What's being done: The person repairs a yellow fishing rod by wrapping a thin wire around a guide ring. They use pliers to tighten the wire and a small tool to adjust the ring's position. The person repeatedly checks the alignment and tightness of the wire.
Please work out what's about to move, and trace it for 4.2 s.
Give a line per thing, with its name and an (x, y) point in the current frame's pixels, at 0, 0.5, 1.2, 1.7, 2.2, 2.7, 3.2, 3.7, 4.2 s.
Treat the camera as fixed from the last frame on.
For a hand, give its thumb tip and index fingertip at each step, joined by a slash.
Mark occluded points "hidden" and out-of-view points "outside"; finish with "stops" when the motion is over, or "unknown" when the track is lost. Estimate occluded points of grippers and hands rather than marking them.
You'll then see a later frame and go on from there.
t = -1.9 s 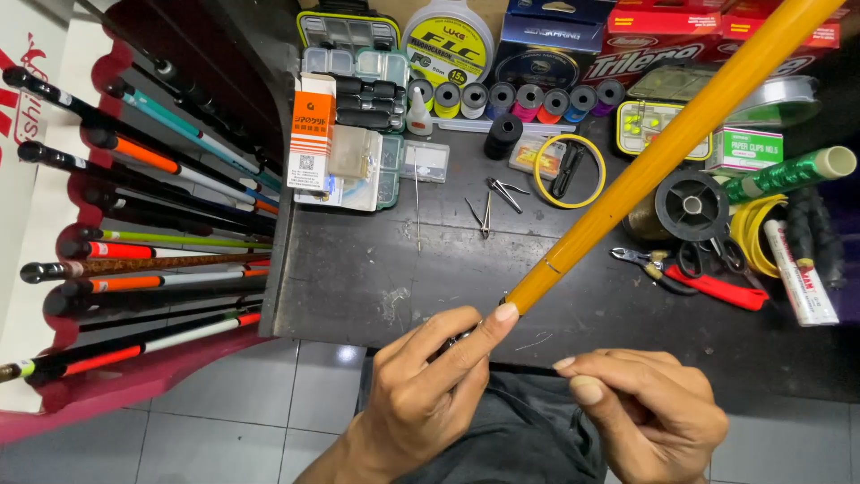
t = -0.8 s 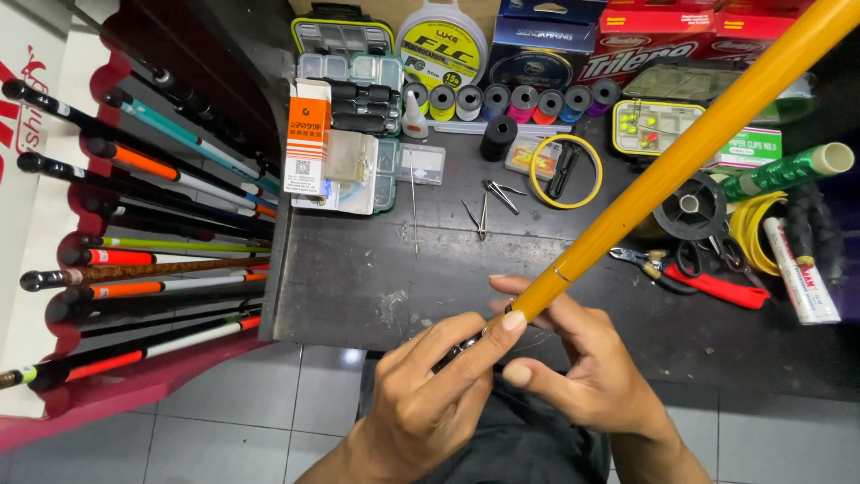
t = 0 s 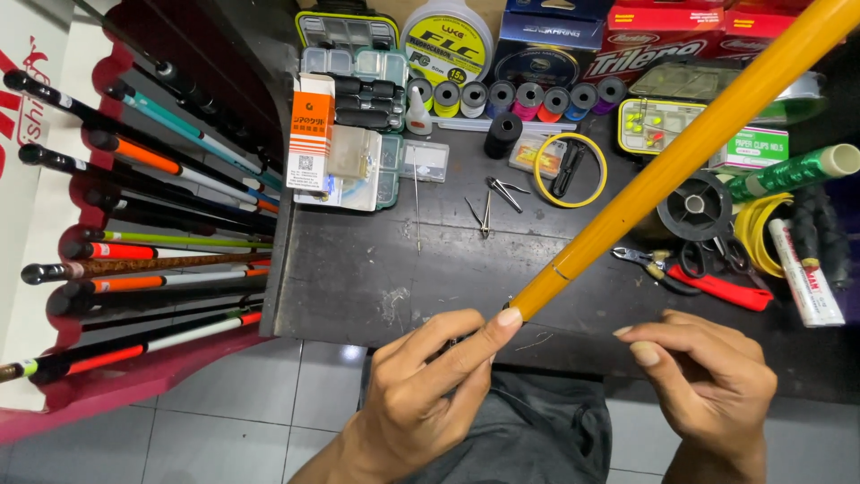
yellow fishing rod: (652, 186) (642, 177) (645, 180) (634, 173) (647, 184) (629, 191) (630, 195) (644, 193) (644, 193)
left hand: (480, 336)/(508, 316) (471, 325)/(503, 307) (485, 330)/(508, 307) (483, 323)/(505, 300) (492, 338)/(509, 308) (492, 344)/(502, 307) (499, 367)/(499, 297) (521, 363)/(499, 343) (529, 381)/(489, 349)
right hand: (635, 340)/(629, 336) (630, 390)/(635, 363) (653, 351)/(663, 333) (626, 384)/(634, 362) (624, 350)/(629, 334) (619, 346)/(629, 336) (615, 349)/(624, 340) stops

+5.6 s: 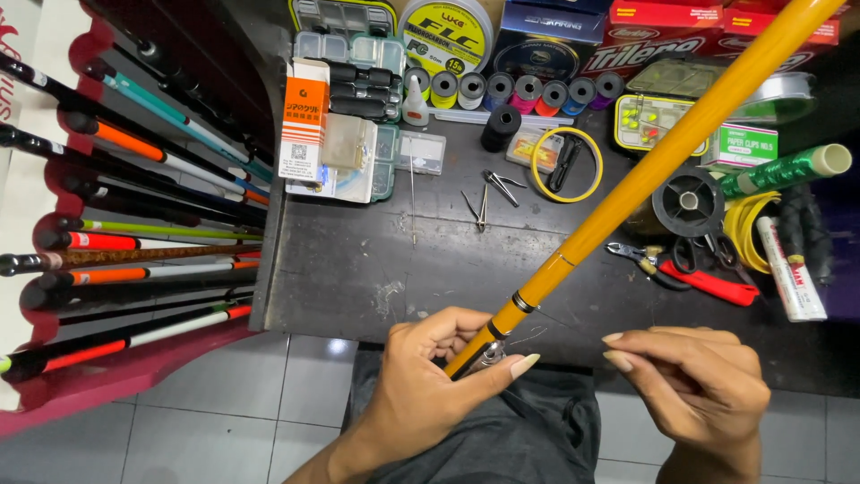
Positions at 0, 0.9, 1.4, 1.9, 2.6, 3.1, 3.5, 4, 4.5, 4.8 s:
yellow fishing rod: (634, 190) (656, 199) (660, 200) (657, 201) (662, 193) (604, 191) (620, 193) (667, 200) (676, 200) (708, 207)
thin wrapping wire: (567, 325) (572, 330) (570, 332) (571, 331) (569, 333) (565, 328) (563, 325) (559, 320) (576, 325) (607, 317)
left hand: (527, 363)/(506, 340) (526, 372)/(511, 349) (532, 376)/(521, 330) (522, 360)/(515, 309) (513, 348)/(536, 318) (479, 342)/(498, 314) (484, 346)/(504, 321) (504, 353)/(531, 327) (494, 351)/(543, 324) (521, 362)/(554, 333)
right hand: (611, 351)/(622, 340) (608, 346)/(618, 338) (603, 350)/(614, 340) (601, 349)/(611, 338) (596, 349)/(604, 337) (632, 330)/(607, 321) (594, 354)/(499, 273) (586, 313)/(576, 313) (612, 332)/(606, 331) (621, 350)/(625, 283)

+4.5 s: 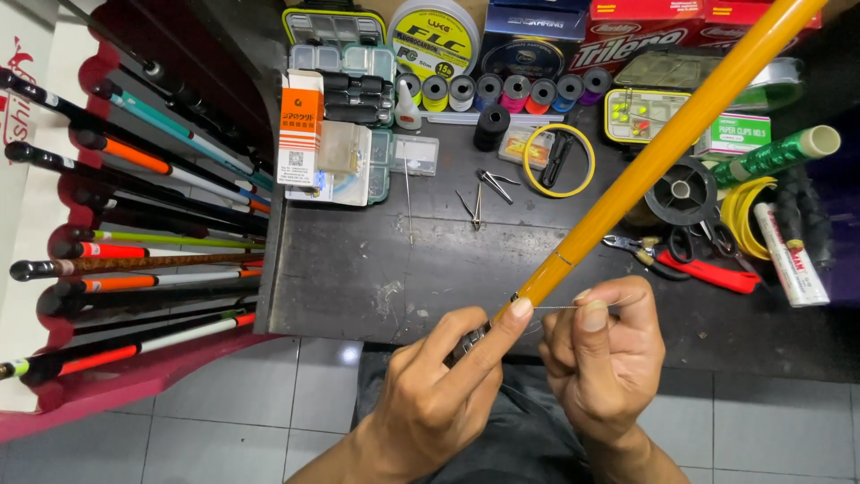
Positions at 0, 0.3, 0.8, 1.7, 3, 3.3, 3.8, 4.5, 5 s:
yellow fishing rod: (640, 180) (668, 184) (657, 199) (650, 184) (670, 189) (666, 190) (637, 173) (658, 190) (658, 180)
thin wrapping wire: (555, 308) (586, 299) (592, 295) hidden hidden hidden hidden hidden (566, 305)
left hand: (477, 335)/(519, 305) (502, 345)/(528, 313) (516, 374)/(531, 308) (536, 357)/(528, 346) (528, 347)/(502, 332) (531, 353)/(527, 327) (515, 332)/(482, 314) (532, 346)/(498, 329) (536, 359)/(506, 319)
right hand: (589, 312)/(585, 312) (600, 330)/(603, 265) (619, 341)/(628, 247) (623, 336)/(628, 245) (617, 337)/(624, 256) (616, 335)/(622, 254) (621, 334)/(613, 307) (617, 331)/(596, 312) (613, 333)/(594, 299)

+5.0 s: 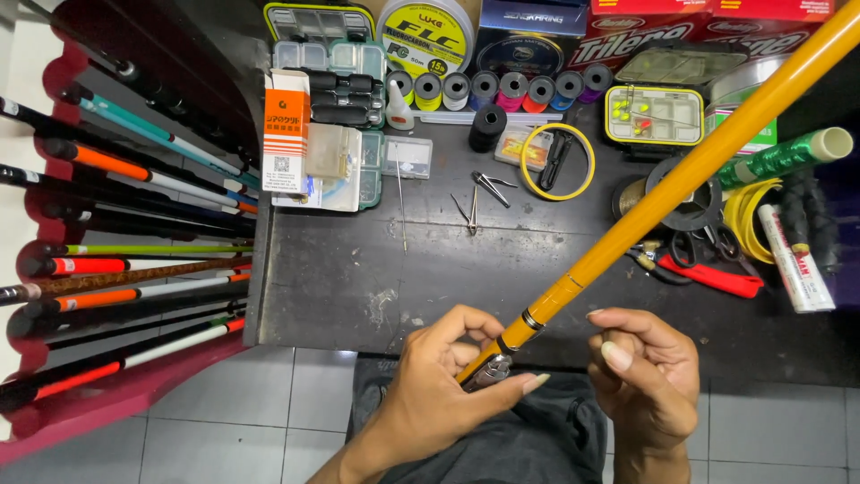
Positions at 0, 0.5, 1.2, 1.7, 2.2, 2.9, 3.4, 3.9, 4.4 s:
yellow fishing rod: (665, 196) (666, 196) (668, 203) (678, 199) (623, 192) (649, 185) (668, 183) (678, 190) (685, 192)
silver nail clipper with gold tip: (470, 215) (470, 215) (470, 215) (470, 215) (470, 215) (463, 208) (593, 326) (574, 355) (580, 347)
left hand: (536, 385)/(503, 340) (517, 368)/(527, 353) (528, 378)/(523, 356) (548, 347)/(501, 387) (513, 342)/(479, 375) (515, 333)/(484, 356) (533, 324)/(495, 344) (546, 325)/(507, 339) (554, 325)/(512, 341)
right hand: (616, 353)/(595, 315) (610, 351)/(593, 319) (613, 355)/(595, 321) (608, 355)/(590, 325) (562, 328)/(546, 301) (464, 216)/(480, 216) (617, 322)/(622, 309) (554, 379)/(609, 375) (559, 366)/(614, 372)

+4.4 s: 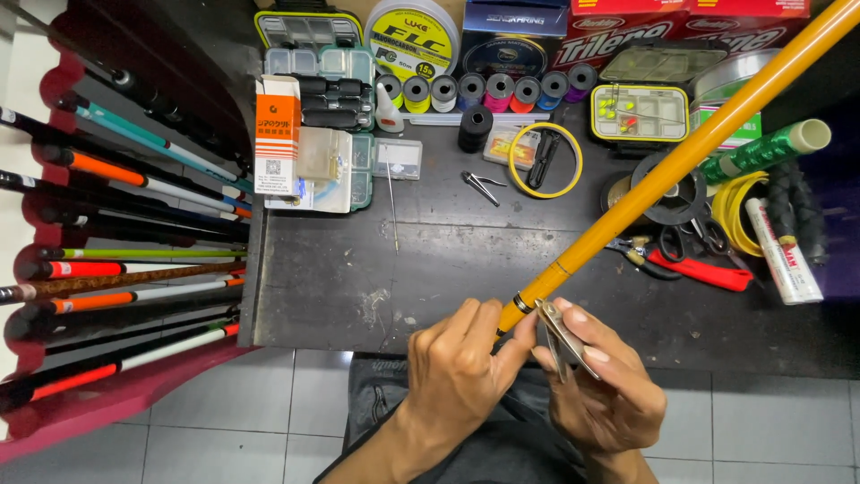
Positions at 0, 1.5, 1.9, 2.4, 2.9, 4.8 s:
yellow fishing rod: (658, 181) (656, 181) (658, 179) (583, 188) (568, 189) (531, 195)
silver nail clipper with gold tip: (560, 336) (557, 336) (560, 337) (570, 298) (534, 287) (518, 278)
left hand: (536, 317)/(496, 333) (530, 311)/(494, 332) (528, 310)/(494, 329) (467, 339)/(443, 355) (452, 365)/(425, 391) (430, 368)/(399, 400)
right hand: (542, 356)/(594, 359) (546, 358)/(598, 347) (548, 357)/(593, 347) (561, 293)/(571, 275) (526, 288)/(532, 280) unknown

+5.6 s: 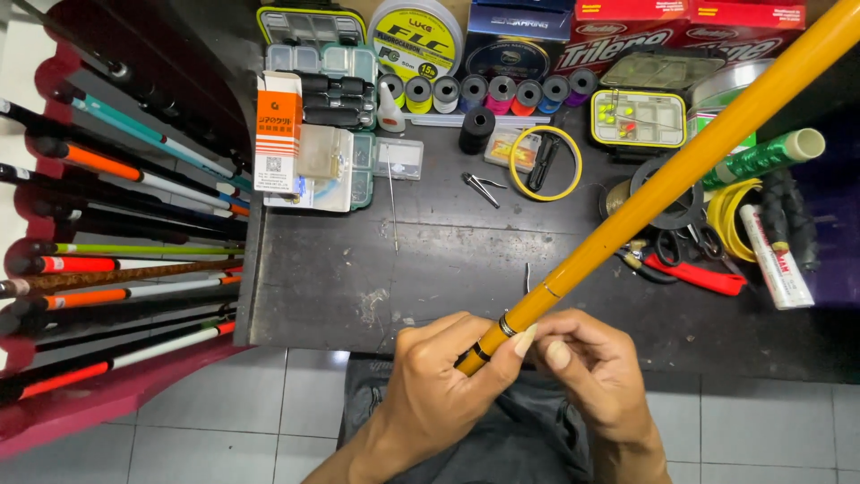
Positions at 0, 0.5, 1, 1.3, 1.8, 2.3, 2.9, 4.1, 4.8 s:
yellow fishing rod: (658, 195) (687, 260) (660, 197) (658, 196) (659, 189) (643, 186) (650, 175) (664, 148) (665, 142)
left hand: (523, 339)/(493, 360) (544, 363)/(519, 381) (517, 339)/(480, 362) (529, 349)/(493, 347) (510, 337)/(472, 336) (518, 342)/(506, 347) (519, 342)/(475, 340) (527, 353)/(500, 332) (514, 353)/(465, 331)
right hand: (554, 346)/(534, 341) (651, 342)/(513, 267) (567, 351)/(539, 348) (605, 355)/(592, 355) (644, 360)/(636, 358) (652, 352)/(645, 353) (645, 348)/(637, 349) (677, 345)/(668, 349) (674, 372)/(674, 380)

